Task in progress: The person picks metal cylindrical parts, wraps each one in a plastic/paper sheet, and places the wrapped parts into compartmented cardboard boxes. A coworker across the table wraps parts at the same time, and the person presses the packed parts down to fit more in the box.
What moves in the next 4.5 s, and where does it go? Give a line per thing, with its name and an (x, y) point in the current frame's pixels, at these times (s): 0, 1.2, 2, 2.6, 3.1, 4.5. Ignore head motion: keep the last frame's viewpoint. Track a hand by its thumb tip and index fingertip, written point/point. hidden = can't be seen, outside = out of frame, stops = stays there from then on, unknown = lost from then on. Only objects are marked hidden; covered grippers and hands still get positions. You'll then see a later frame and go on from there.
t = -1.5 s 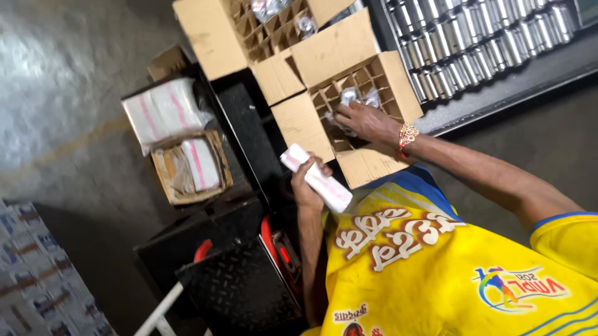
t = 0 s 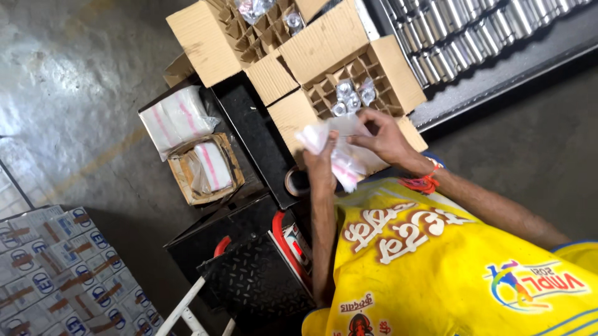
stack of pink-striped plastic bags: (329, 157) (326, 154) (333, 175) (293, 172) (320, 159) (317, 166)
shiny metal cylinder: hidden (495, 32) (348, 152) (346, 79) (353, 92) (351, 91)
clear plastic bag: (344, 129) (346, 138) (344, 156) (346, 79) (352, 93) (351, 89)
left hand: (335, 139)/(326, 134) (337, 133)/(330, 133) (346, 157)/(340, 153) (294, 147)/(294, 152) (317, 146)/(316, 137) (329, 145)/(320, 143)
right hand: (348, 140)/(352, 130) (483, 48)/(485, 32) (350, 145)/(349, 133) (352, 81)/(349, 68) (355, 105)/(350, 97) (351, 176)/(344, 164)

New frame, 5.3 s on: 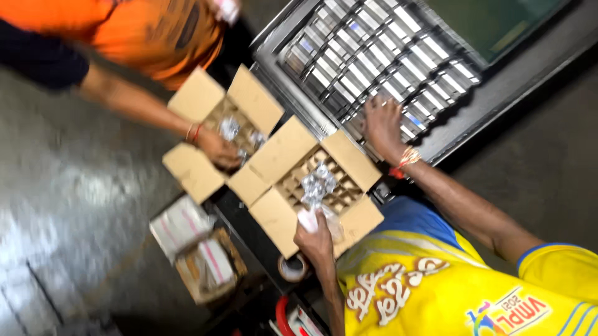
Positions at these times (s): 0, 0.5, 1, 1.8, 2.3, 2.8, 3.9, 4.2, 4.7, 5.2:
stack of pink-striped plastic bags: (309, 222) (314, 241) (302, 248) (308, 248) (310, 249) (311, 245) (306, 225) (317, 223) (323, 231) (340, 230)
shiny metal cylinder: (381, 103) (331, 226) (330, 241) (298, 192) stops
shiny metal cylinder: hidden hidden hidden hidden hidden hidden hidden (354, 203) (327, 229) (342, 233)
clear plastic bag: (330, 224) (322, 231) (323, 246) (297, 190) stops
clear plastic bag: hidden hidden hidden hidden (284, 248) (299, 241) (328, 216) (325, 215) (321, 229) (340, 231)
left hand: (319, 209)/(312, 212) (315, 221)/(315, 221) (316, 238)/(309, 233) (316, 234)/(313, 233) (320, 231)/(310, 225) (311, 228)/(311, 231) (316, 215)/(312, 218) (324, 217)/(317, 216) (327, 221)/(325, 217) (350, 228)/(350, 223)
right hand: (364, 123)/(370, 104) (343, 228)/(335, 219) (327, 231)/(313, 225) (306, 225)/(302, 221) (316, 236)/(312, 228) (318, 220)/(318, 214) unknown

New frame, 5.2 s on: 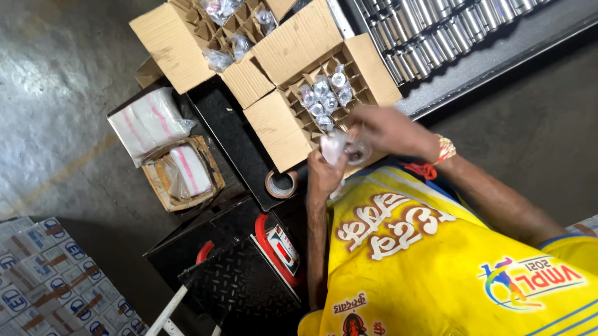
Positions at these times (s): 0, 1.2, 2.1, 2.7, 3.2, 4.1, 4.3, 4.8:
stack of pink-striped plastic bags: (333, 157) (311, 147) (311, 159) (301, 155) (280, 154) (317, 147) (315, 133) (305, 149)
shiny metal cylinder: (354, 152) (353, 83) stops
shiny metal cylinder: hidden hidden hidden hidden outside (338, 131) (334, 126) (351, 105)
clear plastic bag: (352, 149) (354, 83) stops
clear plastic bag: hidden (320, 136) (342, 121) (348, 131) (321, 132) (333, 134) (330, 128) (350, 105)
left hand: (344, 156)/(344, 152) (334, 143)/(320, 138) (317, 140)/(314, 135) (310, 139)/(301, 132) (287, 143)/(286, 134) (327, 136)/(324, 131) (325, 126)/(320, 122) (316, 126)/(313, 125)
right hand: (351, 134)/(353, 123) (343, 126)/(339, 116) (346, 155)/(351, 148) (349, 130)/(349, 126) (472, 2)/outside (330, 134)/(342, 124) (333, 121)/(340, 114) (357, 93)/(349, 95)

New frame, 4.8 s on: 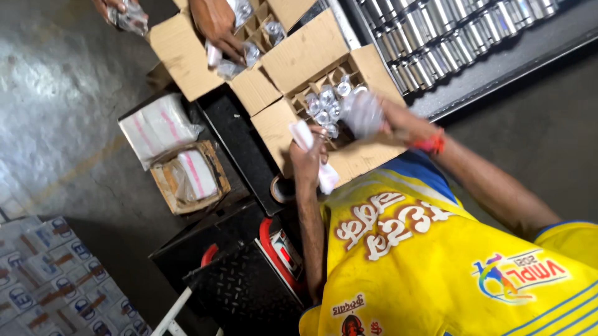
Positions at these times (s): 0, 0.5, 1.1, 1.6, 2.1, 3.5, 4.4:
stack of pink-striped plastic bags: (313, 156) (312, 166) (322, 165) (322, 172) (318, 171) (284, 163) (290, 169)
shiny metal cylinder: (362, 114) (353, 74) (319, 95) stops
shiny metal cylinder: hidden hidden hidden hidden hidden (479, 31) (318, 168)
clear plastic bag: (361, 114) (351, 78) (319, 95) stops
clear plastic bag: hidden hidden (319, 146) (331, 139) (331, 136) (309, 146) (311, 166)
left hand: (325, 133)/(321, 132) (312, 143)/(309, 142) (334, 150)/(330, 143) (331, 159)/(330, 142) (323, 150)/(323, 150) (296, 146)/(291, 147) (305, 159)/(302, 161)
right hand: (366, 102)/(358, 103) (360, 91)/(348, 78) (328, 146)/(327, 139) (331, 143)/(328, 139) (340, 133)/(340, 125) (471, 33)/(469, 26) (313, 151)/(301, 145)

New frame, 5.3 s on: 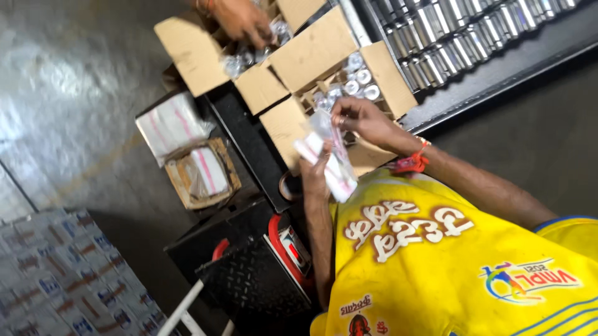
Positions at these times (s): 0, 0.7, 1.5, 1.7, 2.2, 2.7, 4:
stack of pink-striped plastic bags: (326, 168) (330, 157) (328, 133) (333, 128) (353, 146) (345, 100) (351, 141)
shiny metal cylinder: hidden hidden outside (437, 69) (379, 132) (370, 49) (361, 63)
clear plastic bag: (327, 129) (357, 137) (370, 116) (369, 119) (379, 132) (367, 51) (361, 63)
left hand: (328, 145)/(326, 138) (343, 139)/(336, 137) (341, 116)/(340, 119) (348, 118)/(337, 122) (372, 133)/(374, 127) (355, 76)/(357, 77) (359, 122)/(355, 113)
right hand: (332, 123)/(331, 123) (365, 161)/(369, 153) outside (439, 57)/(422, 61) (380, 99)/(381, 87) (369, 47)/(367, 42) (387, 93)/(382, 94)

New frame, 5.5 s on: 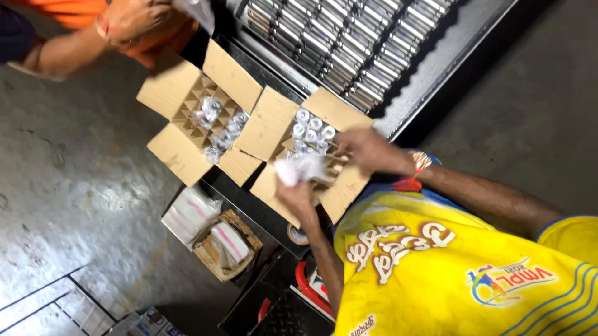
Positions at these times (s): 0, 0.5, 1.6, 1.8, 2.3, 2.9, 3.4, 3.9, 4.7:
stack of pink-striped plastic bags: (291, 175) (298, 183) (340, 170) (350, 160) (343, 161) (356, 153) (356, 160) (328, 166) (328, 169)
shiny metal cylinder: hidden (359, 42) (375, 147) (370, 119) (356, 140) (379, 113) (356, 129) (364, 143) (358, 140)
clear plastic bag: (312, 168) (323, 181) (375, 148) (371, 121) (358, 145) (379, 118) (355, 134) (366, 147) (358, 140)
left hand: (305, 174)/(292, 166) (307, 177)/(303, 177) (351, 163)/(353, 161) (362, 153)/(359, 156) (356, 154)/(357, 152) (367, 144)/(359, 141) (369, 154)/(359, 151) (337, 163)/(333, 163) (339, 165)/(332, 165)
right hand: (350, 153)/(340, 144) (356, 64)/(347, 51) (368, 134)/(366, 138) (364, 107)/(364, 105) (366, 146)/(350, 135) (378, 103)/(380, 100) (355, 138)/(351, 127) (364, 146)/(357, 135) (360, 135)/(358, 120)

